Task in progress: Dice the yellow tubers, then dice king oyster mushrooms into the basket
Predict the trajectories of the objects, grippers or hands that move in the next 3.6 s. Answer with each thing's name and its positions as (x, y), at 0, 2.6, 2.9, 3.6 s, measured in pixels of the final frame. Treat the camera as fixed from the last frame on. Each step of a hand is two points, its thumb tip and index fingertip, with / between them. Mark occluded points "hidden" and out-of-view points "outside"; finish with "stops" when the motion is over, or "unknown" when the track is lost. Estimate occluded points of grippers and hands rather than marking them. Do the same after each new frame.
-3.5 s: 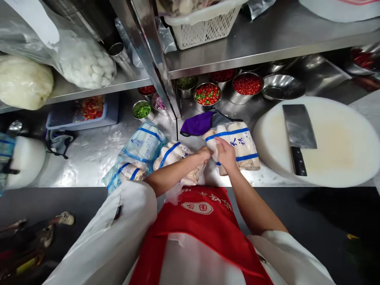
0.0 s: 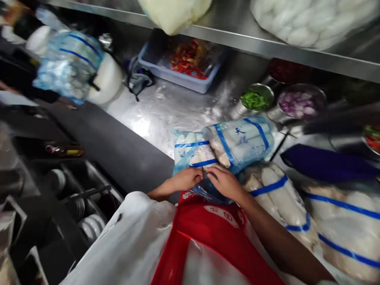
large blue plastic bag: (221, 154) (181, 144) (194, 140) (201, 141)
blue-banded king oyster mushroom pack: (194, 154) hidden (186, 170) (205, 167)
left hand: (202, 180)/(207, 183) (170, 134)/(174, 137) (164, 123)/(165, 131) (177, 166)/(180, 158)

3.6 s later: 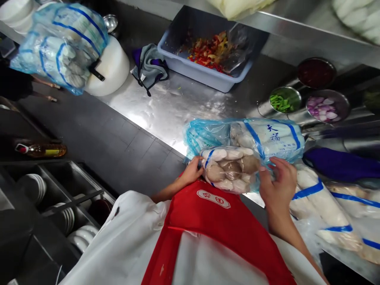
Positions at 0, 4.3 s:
blue-banded king oyster mushroom pack: (232, 169) (218, 180)
left hand: (203, 169)/(205, 160) (219, 146)/(211, 149)
right hand: (262, 168)/(267, 158) (212, 160)/(220, 171)

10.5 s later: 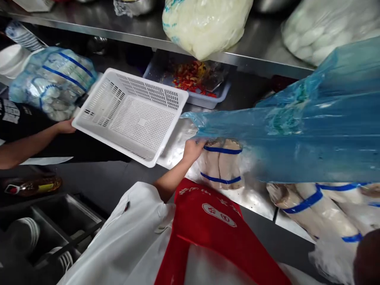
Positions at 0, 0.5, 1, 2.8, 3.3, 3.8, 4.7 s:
large blue plastic bag: hidden hidden (270, 154) (193, 76) stops
blue-banded king oyster mushroom pack: (221, 164) (212, 165) (203, 174) (210, 179) (206, 172) (221, 169) (216, 161)
left hand: (205, 138)/(205, 142) (225, 124)/(218, 122) (210, 141)/(206, 145) (195, 135)/(199, 142) (194, 141)/(193, 150) (229, 166)/(218, 163) (215, 166)/(204, 163)

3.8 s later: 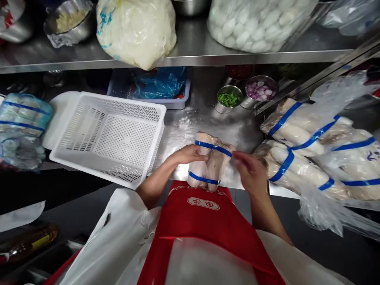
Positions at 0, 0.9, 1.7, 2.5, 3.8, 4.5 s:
blue-banded king oyster mushroom pack: (209, 162) (202, 155) (207, 161) (226, 152) stops
left hand: (209, 158)/(199, 158) (193, 163)/(183, 163) (200, 167)/(202, 155) (300, 139)/(297, 128) (308, 193)/(304, 191) outside/(369, 186)
right hand: (235, 162)/(232, 154) (188, 161)/(192, 164) unknown

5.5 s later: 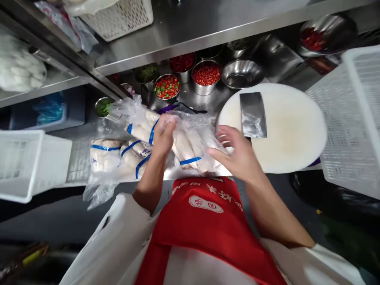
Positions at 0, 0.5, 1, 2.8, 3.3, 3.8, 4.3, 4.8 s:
cleaver with black handle: (253, 118) (253, 118) (253, 118) hidden (208, 102) (258, 144) (214, 147) (204, 154)
blue-banded king oyster mushroom pack: (191, 145) (194, 150) (185, 156) (173, 159) (184, 157) (182, 152) (182, 153) (173, 155)
left hand: (173, 121)/(174, 123) (195, 173)/(188, 171) (190, 192)/(179, 196) (184, 150)/(170, 158) (166, 125)/(145, 142) (177, 176)/(166, 167) (182, 177)/(179, 171) (183, 165)/(173, 171)
right hand: (217, 151)/(222, 145) (211, 121)/(217, 133) (235, 124)/(234, 126) unknown

